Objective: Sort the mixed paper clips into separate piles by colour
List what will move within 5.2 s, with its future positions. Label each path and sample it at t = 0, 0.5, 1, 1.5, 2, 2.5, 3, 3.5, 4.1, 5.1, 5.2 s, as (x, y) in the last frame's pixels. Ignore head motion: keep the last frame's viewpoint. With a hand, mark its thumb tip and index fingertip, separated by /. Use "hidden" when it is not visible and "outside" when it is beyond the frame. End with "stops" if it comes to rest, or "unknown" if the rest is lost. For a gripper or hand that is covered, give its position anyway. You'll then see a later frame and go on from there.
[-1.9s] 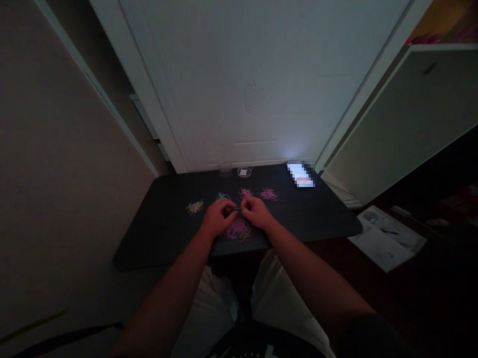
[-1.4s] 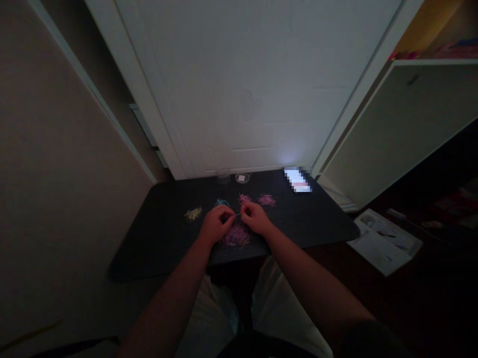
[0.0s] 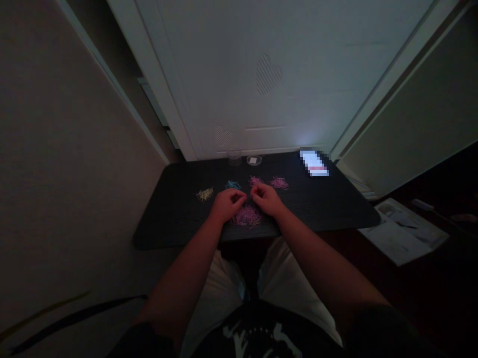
blue paper clip: (248, 195) (247, 196) (247, 195) (246, 195) (246, 195) (246, 195) (232, 185) (232, 188) (236, 189) hidden hidden
left hand: (245, 198)/(245, 197) (245, 198)/(244, 197) (244, 197)/(244, 195) (243, 197)/(244, 196) (243, 196)/(243, 195) (243, 197)/(243, 196) (230, 188)/(230, 187) (230, 190)/(230, 189) (237, 190)/(234, 200) (241, 205)/(242, 204) (240, 207)/(242, 205)
right hand: (252, 197)/(252, 197) (250, 198)/(251, 198) (250, 197)/(251, 197) (250, 197)/(250, 198) (250, 200)/(249, 200) (251, 199)/(250, 198) (254, 195)/(256, 196) (254, 194)/(256, 195) (257, 199)/(258, 199) (264, 217)/(262, 218) (263, 217)/(262, 218)

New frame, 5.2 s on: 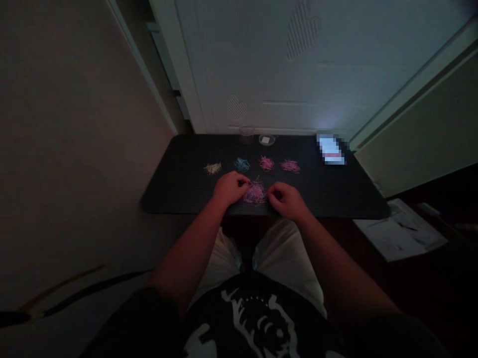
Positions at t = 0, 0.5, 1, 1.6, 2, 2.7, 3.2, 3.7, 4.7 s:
right hand: (271, 197)/(269, 198) (271, 197)/(269, 198) (267, 185)/(260, 174) (264, 182)/(260, 177) (255, 180)/(255, 180) (255, 178)/(255, 180) (255, 176)/(255, 177) stops

